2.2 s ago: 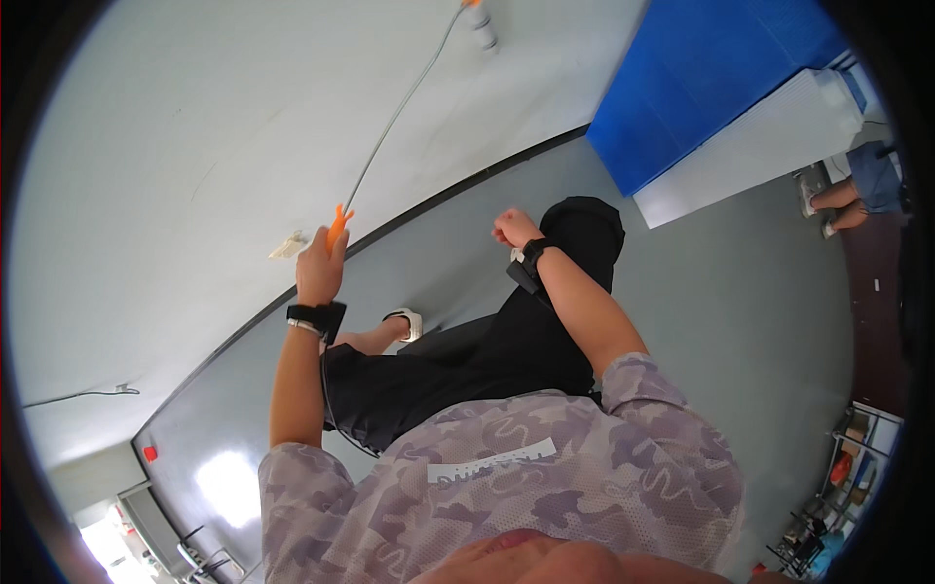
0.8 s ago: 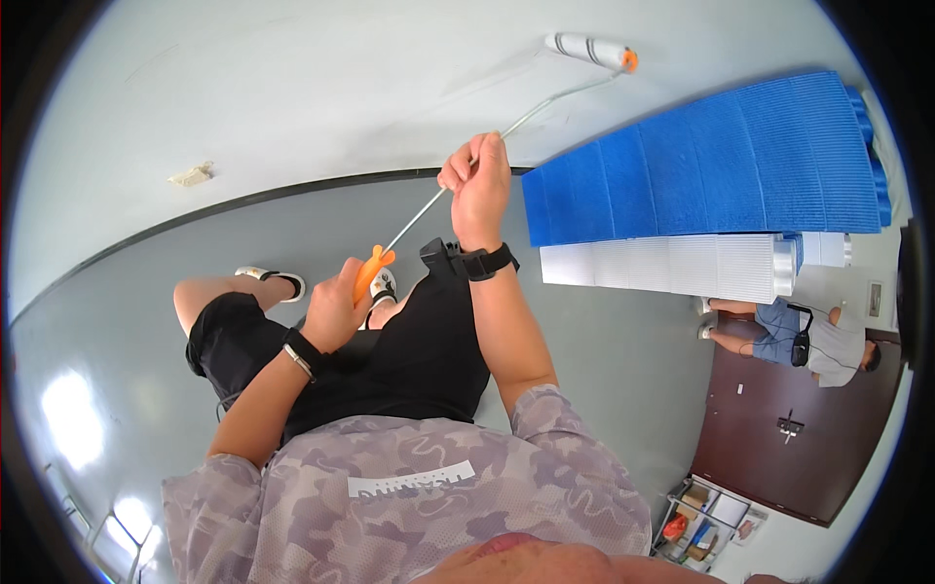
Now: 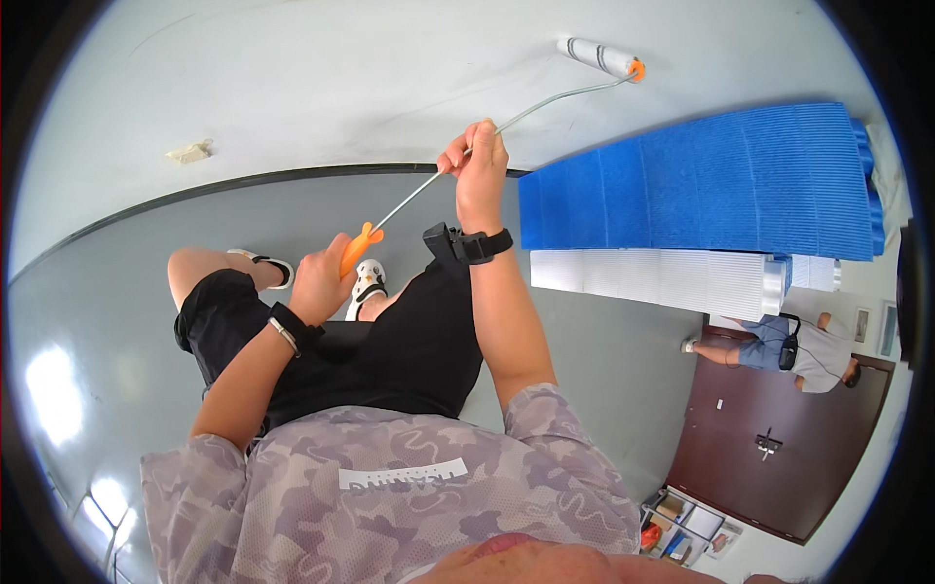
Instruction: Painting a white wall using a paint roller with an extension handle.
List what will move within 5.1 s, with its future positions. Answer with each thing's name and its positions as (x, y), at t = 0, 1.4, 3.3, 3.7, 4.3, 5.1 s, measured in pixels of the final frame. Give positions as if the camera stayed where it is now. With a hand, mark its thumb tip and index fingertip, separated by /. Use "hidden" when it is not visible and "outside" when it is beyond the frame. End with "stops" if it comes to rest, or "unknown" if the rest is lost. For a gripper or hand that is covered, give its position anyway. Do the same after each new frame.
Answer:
paint roller with orange handle: (492, 134) (456, 162) (412, 140) (424, 122) (422, 146) (477, 122)
left hand: (350, 267)/(345, 251) (330, 285)/(326, 270) (304, 279)/(301, 263) (306, 285)/(302, 268) (315, 293)/(312, 277) (348, 270)/(348, 249)
right hand: (493, 123)/(470, 146) (456, 141)/(441, 165) (407, 124)/(397, 144) (421, 105)/(407, 132) (414, 126)/(399, 148) (454, 114)/(454, 121)

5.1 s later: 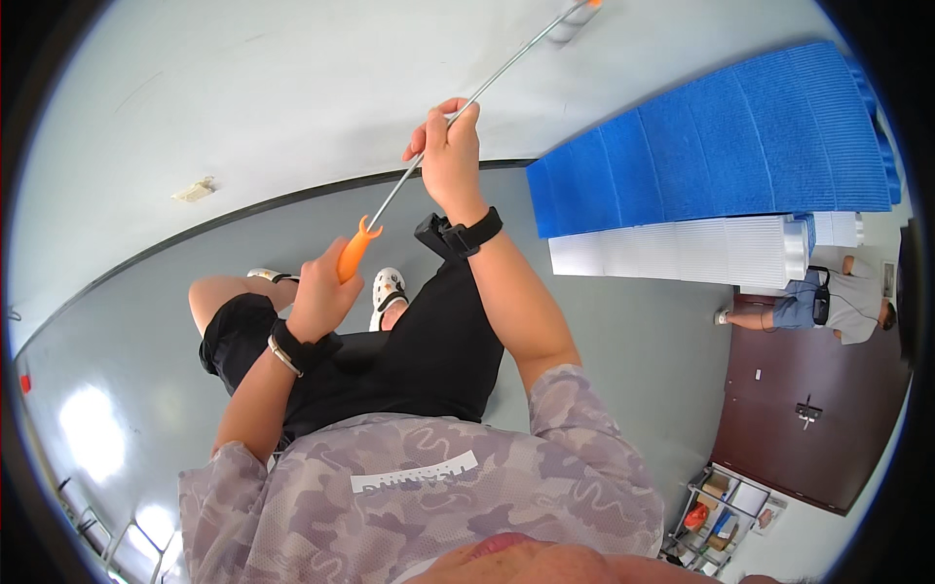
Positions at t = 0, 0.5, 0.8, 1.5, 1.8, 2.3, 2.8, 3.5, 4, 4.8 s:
paint roller with orange handle: (459, 114) (468, 135) (453, 149) (423, 172) (422, 119) (391, 130) (398, 124) (371, 97) (356, 192) (333, 132)
left hand: (355, 276)/(353, 257) (373, 279)/(370, 262) (367, 275)/(363, 259) (353, 302)/(349, 285) (341, 285)/(336, 270) (317, 318)/(314, 300) (312, 317)/(307, 304) (304, 329)/(301, 307) (305, 347)/(300, 329) (298, 352)/(292, 340)
right hand: (434, 111)/(437, 118) (445, 133)/(448, 138) (433, 153)/(436, 153) (407, 170)/(412, 173) (392, 134)/(397, 135) (355, 154)/(359, 153) (358, 146)/(363, 142) (314, 153)/(317, 146) (339, 204)/(340, 199) (285, 194)/(286, 185)

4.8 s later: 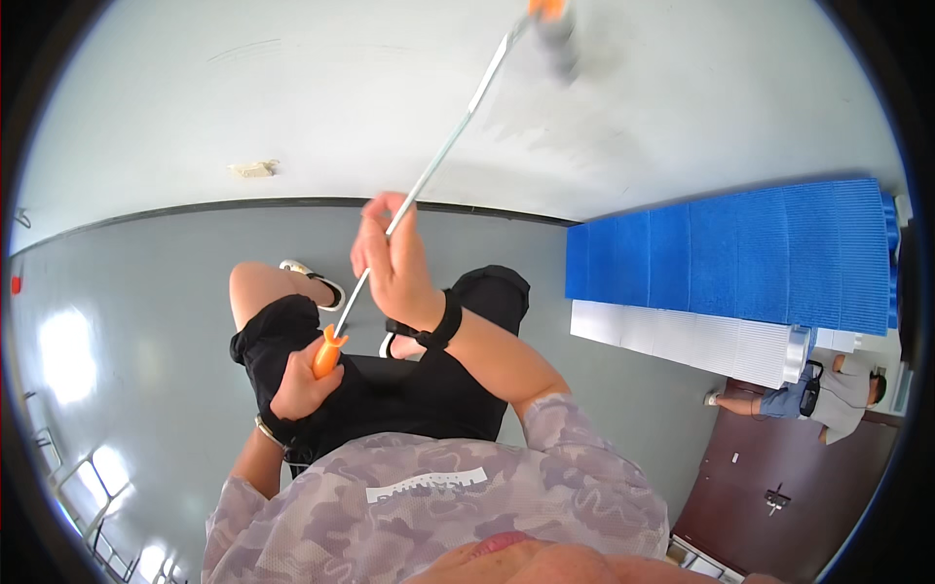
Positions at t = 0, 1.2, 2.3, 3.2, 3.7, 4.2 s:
paint roller with orange handle: (430, 171) (357, 196) (429, 194) (324, 184) (469, 204) (363, 197)
left hand: (341, 368)/(337, 355) (337, 352)/(331, 345) (360, 361)/(359, 351) (341, 388)/(332, 379) (387, 353)/(392, 341) (327, 379)/(319, 371)
right hand: (375, 222)/(377, 212) (337, 219)/(336, 214) (398, 208)/(400, 202) (314, 195)/(316, 214) (482, 181)/(470, 201) (356, 195)/(351, 209)

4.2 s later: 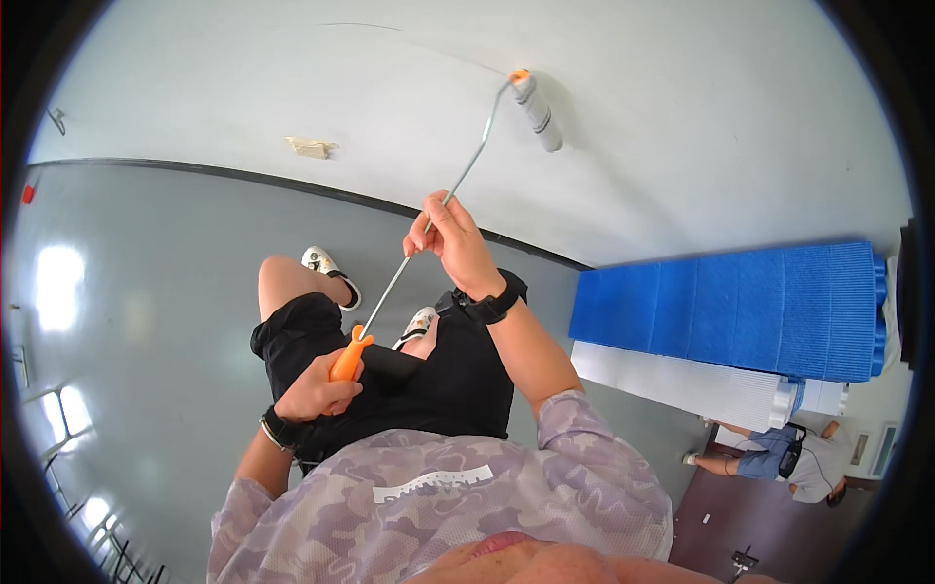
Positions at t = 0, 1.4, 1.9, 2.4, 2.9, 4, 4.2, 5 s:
paint roller with orange handle: (446, 201) (271, 195) (260, 193) (333, 176) (257, 190) (286, 177) (311, 182) (317, 133)
left hand: (361, 387)/(353, 376) (300, 392)/(290, 383) (308, 384)/(299, 377) (336, 386)/(323, 376) (312, 382)/(303, 374) (352, 371)/(344, 363) (354, 371)/(347, 363) (277, 309)/(283, 320)
right hand: (439, 198)/(428, 211) (256, 216)/(260, 220) (254, 217)/(259, 218) (306, 204)/(311, 206) (249, 218)/(255, 220) (281, 216)/(287, 220) (300, 216)/(306, 220) (452, 281)/(446, 283)

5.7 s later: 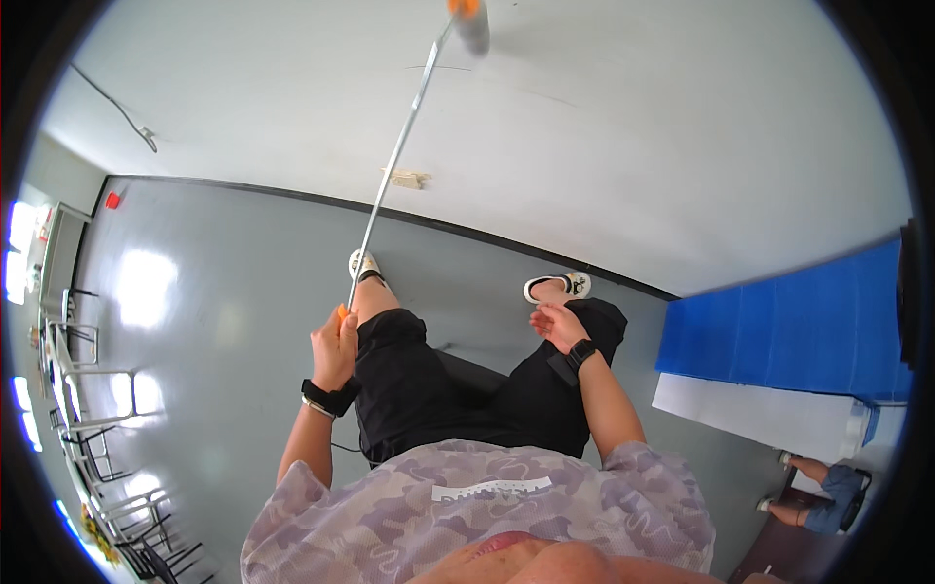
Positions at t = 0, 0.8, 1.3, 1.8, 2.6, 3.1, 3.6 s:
paint roller with orange handle: (399, 149) (384, 156) (387, 176) (375, 186) (328, 212) (375, 196) (348, 230)
left hand: (352, 310)/(354, 323) (345, 305)/(347, 315) (338, 313)/(340, 323) (337, 315)/(335, 328) (325, 321)/(332, 343) (349, 318)/(351, 336) (342, 326)/(343, 337)

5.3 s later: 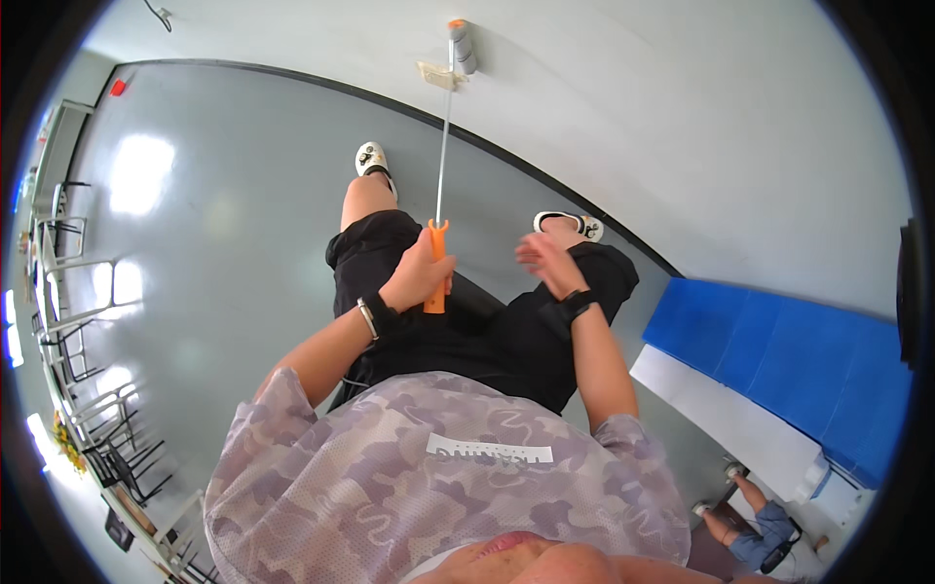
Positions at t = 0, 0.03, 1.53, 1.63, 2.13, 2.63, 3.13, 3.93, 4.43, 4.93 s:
paint roller with orange handle: (443, 153) (447, 154) (517, 169) (528, 179) (529, 161) (535, 127) (534, 120) (531, 166) (525, 143) (530, 124)
left hand: (452, 258)/(442, 249) (460, 259)/(448, 247) (434, 171)/(438, 181) stops
right hand: (535, 237)/(526, 242) (523, 238)/(512, 243) (549, 255)/(559, 265) (555, 256)/(564, 268) (567, 246)/(575, 250) (572, 236)/(578, 239) (570, 232)/(574, 239) (570, 242)/(579, 247) (570, 235)/(579, 234) (572, 232)/(579, 233)

